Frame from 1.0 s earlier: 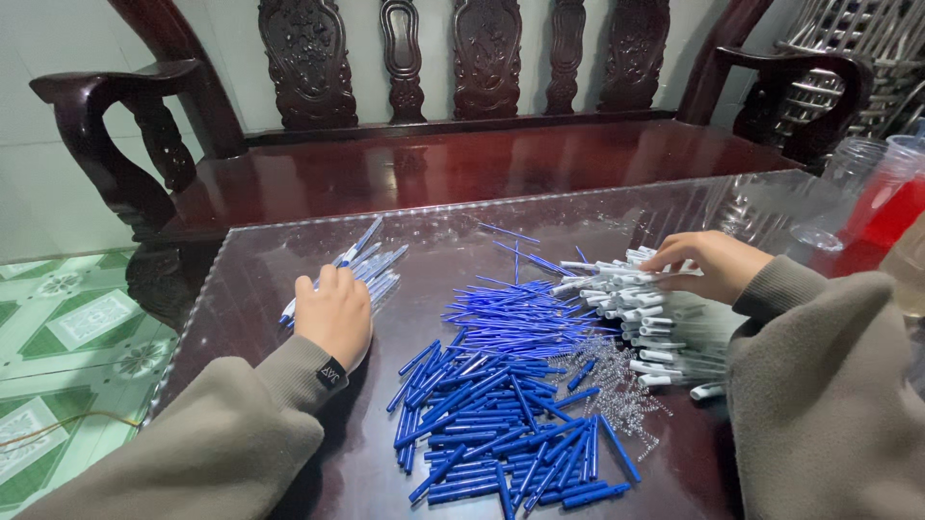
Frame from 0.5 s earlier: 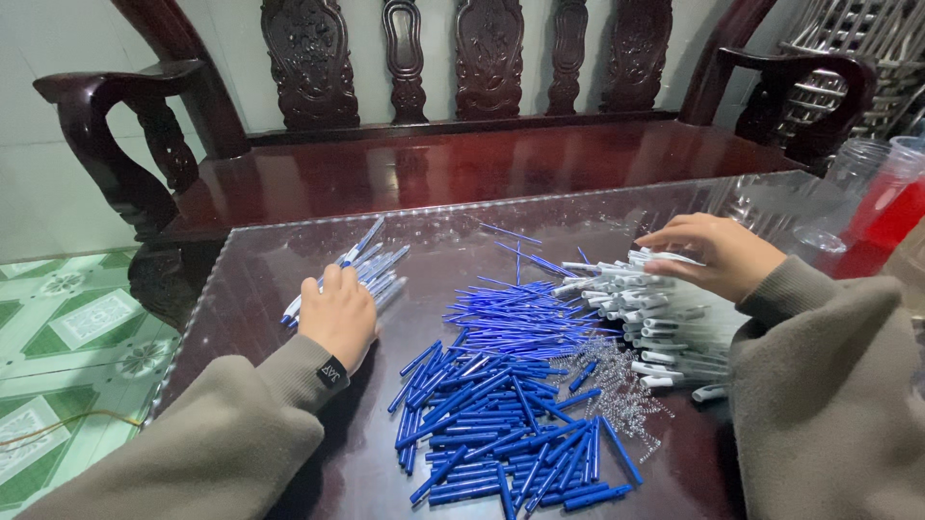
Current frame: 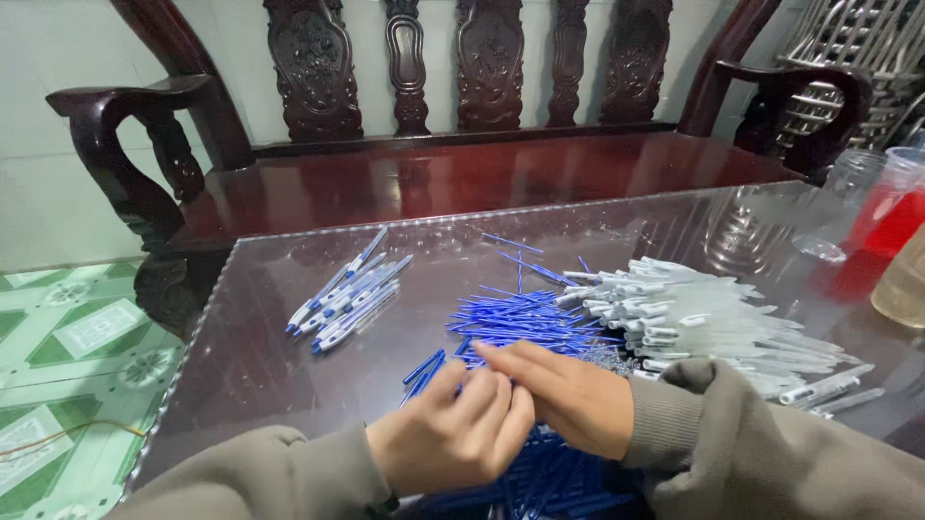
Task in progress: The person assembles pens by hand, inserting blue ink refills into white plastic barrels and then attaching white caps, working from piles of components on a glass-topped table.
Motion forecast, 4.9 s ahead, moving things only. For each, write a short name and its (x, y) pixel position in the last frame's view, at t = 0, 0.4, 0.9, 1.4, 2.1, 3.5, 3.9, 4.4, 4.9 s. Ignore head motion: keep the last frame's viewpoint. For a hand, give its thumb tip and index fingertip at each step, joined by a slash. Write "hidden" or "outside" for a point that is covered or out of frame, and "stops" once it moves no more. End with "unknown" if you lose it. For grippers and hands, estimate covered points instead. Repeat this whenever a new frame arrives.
white and blue pen: hidden (514, 353) hidden hidden hidden hidden (360, 330) stops
left hand: (516, 406)/(506, 390) (480, 352)/(465, 377) (480, 345)/(459, 365) (495, 373)/(474, 346) (411, 310)/(402, 305) (357, 310)/(361, 322) (525, 447)/(488, 436) (494, 394)/(472, 421) (509, 412)/(474, 420)
right hand: (527, 397)/(479, 351) (538, 357)/(519, 341) (554, 348)/(514, 333) (567, 345)/(518, 349) (622, 319)/(618, 331) (682, 303)/(652, 258) (509, 475)/(470, 394) (527, 410)/(505, 398) (524, 404)/(500, 386)

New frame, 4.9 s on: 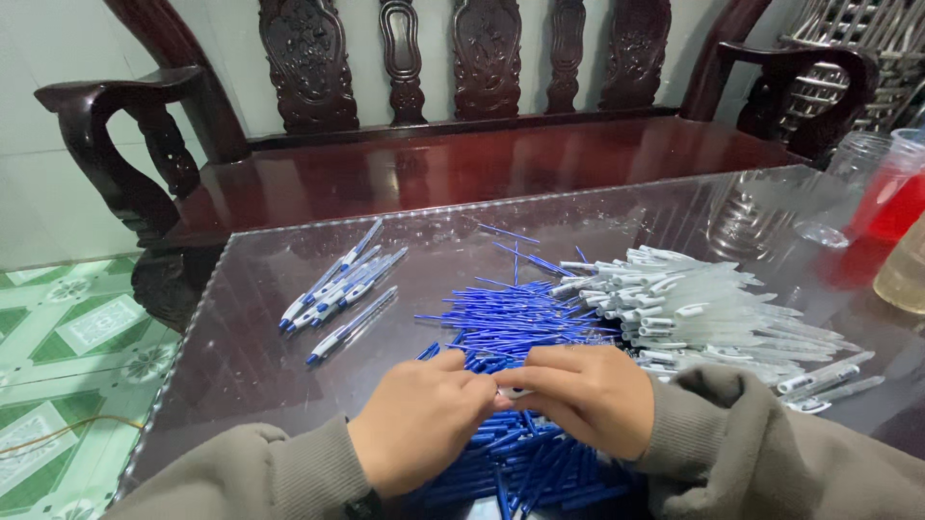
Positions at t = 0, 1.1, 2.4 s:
left hand: (505, 406)/(470, 414) (424, 323)/(426, 321) (328, 305)/(312, 316)
right hand: (519, 398)/(495, 380) (592, 320)/(576, 318) (710, 294)/(695, 276)

